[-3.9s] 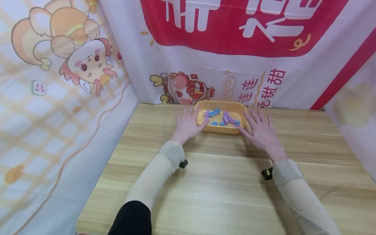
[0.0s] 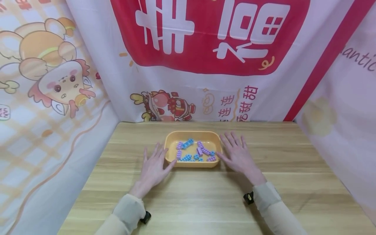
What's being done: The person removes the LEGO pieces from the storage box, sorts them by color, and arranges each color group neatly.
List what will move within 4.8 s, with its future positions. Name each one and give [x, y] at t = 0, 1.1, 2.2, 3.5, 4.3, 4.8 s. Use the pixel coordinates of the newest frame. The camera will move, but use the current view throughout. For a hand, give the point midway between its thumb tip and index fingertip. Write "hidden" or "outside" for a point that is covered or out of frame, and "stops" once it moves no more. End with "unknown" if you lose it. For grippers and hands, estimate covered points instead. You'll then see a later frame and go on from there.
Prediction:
purple LEGO brick: [200, 151] [200, 151] [195, 153] [208, 140] [223, 139] [230, 148]
right hand: [215, 143] [200, 151] [192, 157] [206, 142] [220, 141] [227, 151]

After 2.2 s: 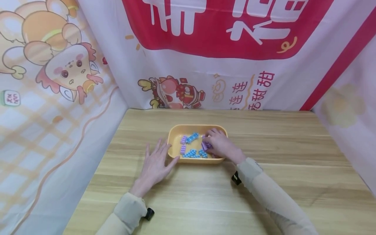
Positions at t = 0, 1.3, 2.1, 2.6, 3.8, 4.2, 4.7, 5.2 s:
purple LEGO brick: [205, 146] [219, 131] [234, 131] [241, 140] [236, 142] stops
right hand: [201, 147] [215, 132] [231, 132] [237, 142] [231, 142] [225, 132] [211, 135] [204, 137]

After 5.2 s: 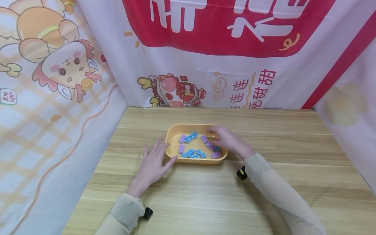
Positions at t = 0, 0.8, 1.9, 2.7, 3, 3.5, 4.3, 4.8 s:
purple LEGO brick: [204, 139] [204, 138] [202, 138] [215, 132] [224, 130] [239, 132] [248, 144] [247, 145]
right hand: [204, 136] [199, 140] [198, 139] [210, 133] [220, 131] [236, 133] [243, 144] [243, 145]

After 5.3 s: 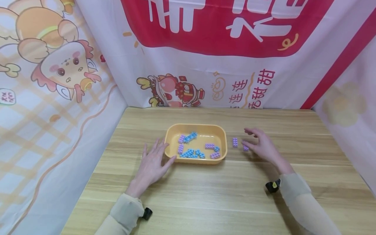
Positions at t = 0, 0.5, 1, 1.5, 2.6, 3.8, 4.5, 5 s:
purple LEGO brick: [180, 149] [180, 149] [180, 149] [180, 149] [181, 149] [186, 141] [201, 132] [215, 131]
right hand: [240, 136] [227, 131] [212, 136] [202, 142] [177, 150] [182, 143] [198, 133] [211, 132]

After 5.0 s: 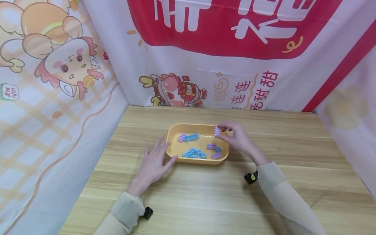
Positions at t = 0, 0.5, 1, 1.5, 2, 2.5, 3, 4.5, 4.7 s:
purple LEGO brick: [217, 131] [235, 134] [252, 140] [257, 148] [257, 148] hidden hidden [257, 149] [257, 149]
right hand: [213, 132] [232, 135] [249, 141] [254, 148] [253, 148] [240, 135] [220, 128] [187, 141] [183, 141]

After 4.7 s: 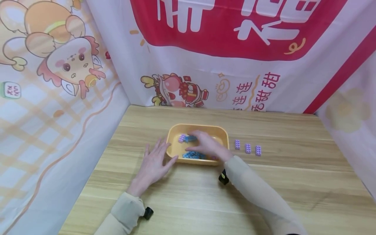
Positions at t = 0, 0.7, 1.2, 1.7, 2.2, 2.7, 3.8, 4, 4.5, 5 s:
purple LEGO brick: [182, 138] [181, 139] [181, 141] [187, 141] [200, 139] [218, 141] [266, 148] [267, 151] [266, 151] [264, 149]
right hand: [184, 142] [177, 139] [176, 142] [184, 141] [196, 139] [215, 142] [262, 148] [264, 151] [263, 150] [261, 147]

